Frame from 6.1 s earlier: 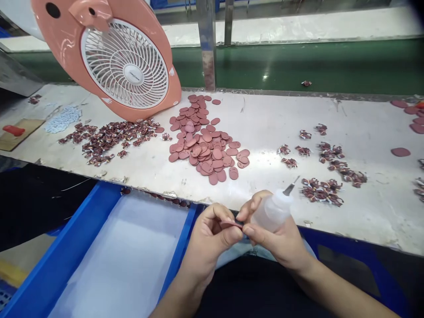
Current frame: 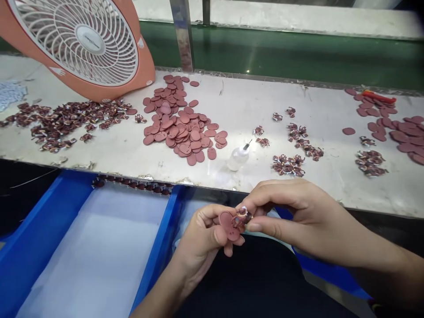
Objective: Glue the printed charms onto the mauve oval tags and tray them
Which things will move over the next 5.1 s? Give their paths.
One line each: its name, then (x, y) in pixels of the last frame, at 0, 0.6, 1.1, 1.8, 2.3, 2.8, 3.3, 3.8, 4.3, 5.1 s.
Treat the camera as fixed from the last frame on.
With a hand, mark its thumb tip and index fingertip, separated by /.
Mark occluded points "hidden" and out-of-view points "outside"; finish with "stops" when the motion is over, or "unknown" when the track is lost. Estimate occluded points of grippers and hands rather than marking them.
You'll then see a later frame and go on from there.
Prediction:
mauve oval tag: (229, 225) (230, 229) (227, 228) (222, 222) (221, 221) (224, 224) (209, 216) (208, 219) (204, 216) (206, 201)
brown and white printed charm: (242, 216) (236, 229) (230, 227) (222, 219) (218, 219) (219, 227) (195, 209) hidden (189, 229) (185, 216)
left hand: (226, 232)/(237, 221) (229, 234)/(235, 230) (223, 229)/(235, 227) (218, 224)/(230, 224) (228, 233)/(228, 216) (237, 246)/(230, 213) (203, 228)/(218, 203) (187, 234)/(218, 206) (185, 219)/(219, 218) (181, 204)/(214, 192)
right hand: (244, 224)/(238, 220) (245, 231)/(235, 233) (243, 231)/(236, 240) (241, 224)/(231, 229) (245, 229)/(230, 229) unknown

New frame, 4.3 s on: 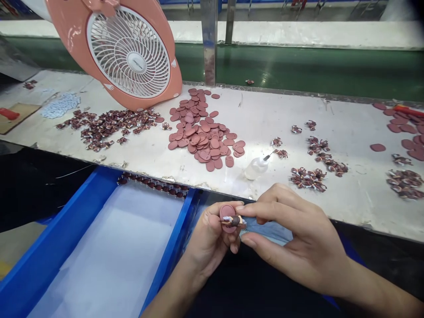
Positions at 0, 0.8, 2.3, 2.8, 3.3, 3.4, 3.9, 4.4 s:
translucent glue bottle with needle tip: (256, 168) (256, 168) (256, 168) (256, 168) (256, 168) (256, 168) (256, 168) (270, 191)
mauve oval tag: (228, 218) (229, 204) (121, 191) hidden hidden hidden hidden hidden
brown and white printed charm: (233, 221) (233, 213) (123, 187) hidden hidden hidden hidden hidden
mauve oval tag: hidden hidden hidden hidden hidden hidden (175, 147) (245, 201)
left hand: (213, 218)/(239, 222) (207, 204)/(234, 197) (126, 188)/(121, 188) unknown
right hand: (250, 226)/(240, 212) (239, 214)/(235, 208) unknown

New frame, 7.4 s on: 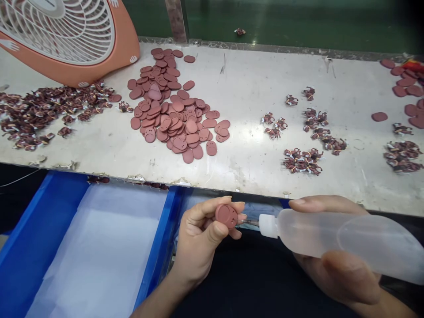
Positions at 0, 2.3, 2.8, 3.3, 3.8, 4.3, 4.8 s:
mauve oval tag: (226, 216) hidden hidden (196, 207) (234, 223) (234, 240) (232, 234)
brown and white printed charm: hidden (308, 33) (313, 87) (275, 187) (284, 225) (247, 240) (242, 241)

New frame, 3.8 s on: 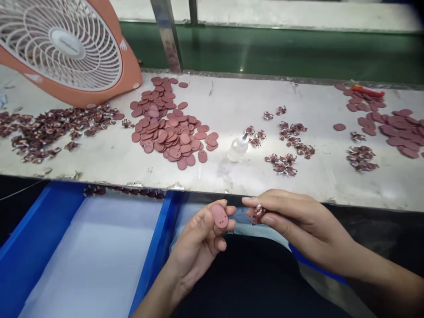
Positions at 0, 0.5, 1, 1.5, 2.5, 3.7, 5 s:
mauve oval tag: (219, 216) (219, 230) (218, 226) (216, 225) (212, 240) (200, 210) (95, 205)
brown and white printed charm: (257, 213) (228, 226) (224, 227) (222, 227) (225, 259) (206, 216) (97, 200)
left hand: (214, 209)/(221, 205) (213, 219)/(227, 227) (214, 218)/(225, 223) (214, 218)/(223, 221) (212, 240)/(222, 229) (183, 205)/(214, 199) (103, 198)/(98, 199)
right hand: (259, 218)/(243, 206) (232, 229)/(224, 228) (230, 231)/(222, 229) (228, 229)/(221, 233) (242, 265)/(214, 251) (210, 218)/(200, 213) unknown

